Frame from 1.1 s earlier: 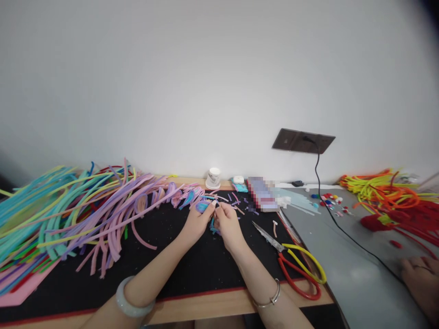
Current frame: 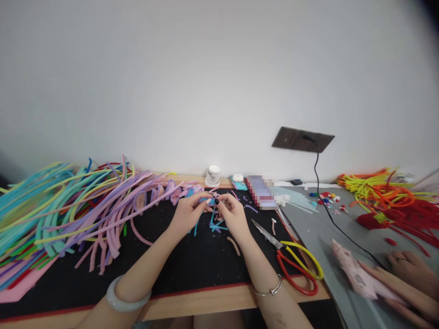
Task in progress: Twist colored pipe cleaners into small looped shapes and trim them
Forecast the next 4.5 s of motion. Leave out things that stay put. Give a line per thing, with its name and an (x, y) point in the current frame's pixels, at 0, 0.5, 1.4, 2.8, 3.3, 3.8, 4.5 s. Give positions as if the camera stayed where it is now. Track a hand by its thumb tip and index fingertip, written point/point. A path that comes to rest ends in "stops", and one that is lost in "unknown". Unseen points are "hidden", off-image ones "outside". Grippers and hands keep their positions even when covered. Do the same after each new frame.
blue and purple pipe cleaner loop: (209, 202) (209, 204) (213, 210) (213, 214) (215, 214) (212, 219) (215, 211)
left hand: (211, 200)/(213, 197) (215, 204)/(215, 204) (214, 213)/(215, 218) (217, 216)/(212, 231) (215, 213)/(211, 227) (220, 215)/(214, 229) (217, 215)/(213, 225)
right hand: (218, 201)/(218, 201) (217, 203)/(218, 208) (215, 208)/(220, 215) (215, 207)/(221, 219) (216, 203)/(220, 219) (216, 207)/(227, 219) (218, 206)/(221, 218)

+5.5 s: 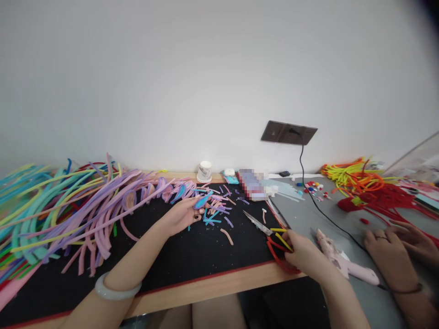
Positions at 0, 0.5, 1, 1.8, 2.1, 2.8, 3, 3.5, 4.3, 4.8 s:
red and yellow handled scissors: (273, 237) (285, 224) (266, 225) (231, 228) (237, 224) (248, 217) (251, 217) (255, 220) stops
blue and purple pipe cleaner loop: (202, 202) (203, 203) (203, 201) (209, 208) (208, 209) (205, 203) (205, 202) (212, 220) (208, 205) (210, 204)
left hand: (203, 196)/(205, 201) (207, 200)/(207, 207) (208, 198)/(208, 206) (215, 205)/(213, 215) (213, 207)/(212, 216) (209, 202)/(207, 207) (209, 206)/(207, 205) (215, 222)/(212, 222) (206, 206)/(207, 214) (212, 210)/(207, 212)
right hand: (292, 252)/(282, 243) (273, 229)/(274, 235) unknown

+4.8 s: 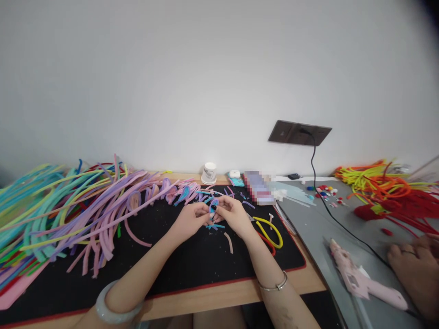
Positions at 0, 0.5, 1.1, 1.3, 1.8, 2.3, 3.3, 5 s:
blue and purple pipe cleaner loop: (213, 208) (218, 211) (218, 214) (217, 215) (213, 213) (204, 196) (183, 190) (183, 193)
left hand: (215, 215)/(210, 216) (218, 218)/(215, 221) (219, 222)/(211, 226) (218, 221)/(211, 225) (216, 217)/(212, 218) (206, 200)/(203, 201) (182, 188)/(184, 184) (107, 191)/(111, 188)
right hand: (214, 207)/(214, 206) (211, 212)/(215, 211) (212, 210)/(219, 222) (210, 210)/(220, 222) (215, 211)/(218, 212) (229, 193)/(225, 196) (232, 194)/(227, 201) (231, 199)/(230, 209)

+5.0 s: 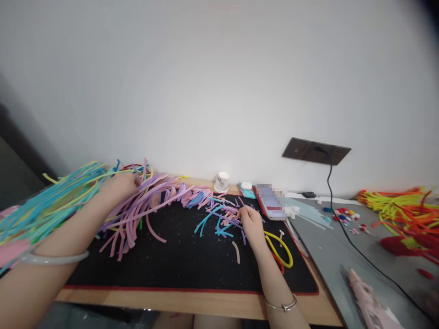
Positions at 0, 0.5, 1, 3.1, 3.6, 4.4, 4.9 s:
short blue pipe cleaner bunch: (207, 218) (207, 218) (207, 218) (207, 218) (211, 217) (224, 213) (219, 224)
single lavender pipe cleaner: hidden hidden hidden (155, 160) (219, 209) (222, 207) (224, 206)
right hand: (242, 209)/(240, 219) (241, 209)/(239, 219) (242, 209)/(240, 219) (241, 209)/(239, 217) (235, 218)/(231, 217) (227, 213)/(223, 214) (224, 214)/(224, 223)

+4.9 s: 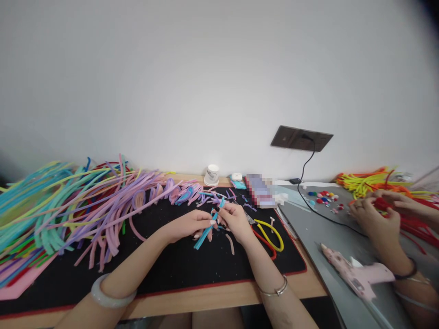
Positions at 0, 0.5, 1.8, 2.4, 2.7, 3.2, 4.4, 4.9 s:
short blue pipe cleaner bunch: (210, 226) (212, 231) (206, 209) (206, 210) (207, 209) (208, 216) (210, 222) (210, 222)
left hand: (218, 223)/(216, 230) (222, 228)/(216, 242) (209, 205)/(203, 207) (206, 208)/(207, 209) (210, 208)/(204, 209) (210, 212)/(207, 215) (208, 218)/(201, 223) (209, 220)/(201, 225)
right hand: (216, 207)/(216, 216) (217, 208)/(220, 215) (215, 212)/(212, 213) (213, 215)/(215, 218) (213, 215)/(217, 219) (212, 219)/(218, 220) (215, 222)/(220, 226) (215, 220)/(221, 223)

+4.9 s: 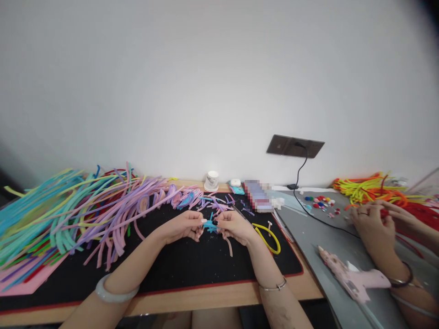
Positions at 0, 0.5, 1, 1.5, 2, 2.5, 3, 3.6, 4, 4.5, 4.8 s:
short blue pipe cleaner bunch: (209, 224) (213, 222) (210, 219) (211, 214) (207, 213) (205, 212) (197, 202) stops
single lavender pipe cleaner: (219, 206) (219, 206) (219, 206) (219, 206) (219, 206) (219, 206) (219, 207) (210, 206) stops
left hand: (208, 222)/(201, 227) (208, 221)/(202, 226) (209, 218)/(203, 224) (209, 213)/(205, 212) (205, 208)/(207, 211) (207, 211)/(208, 217) (200, 204)/(202, 209) (199, 205)/(196, 214) (200, 207)/(198, 214) (196, 206)/(200, 194) (198, 207)/(202, 195)
right hand: (214, 223)/(219, 225) (219, 210)/(219, 217) (216, 214)/(218, 217) (217, 213)/(221, 216) (217, 208)/(213, 216) (214, 216)/(213, 222) (229, 213)/(223, 210) (221, 212)/(216, 215) (218, 216)/(215, 223) (217, 215)/(218, 223) (215, 217)/(214, 223)

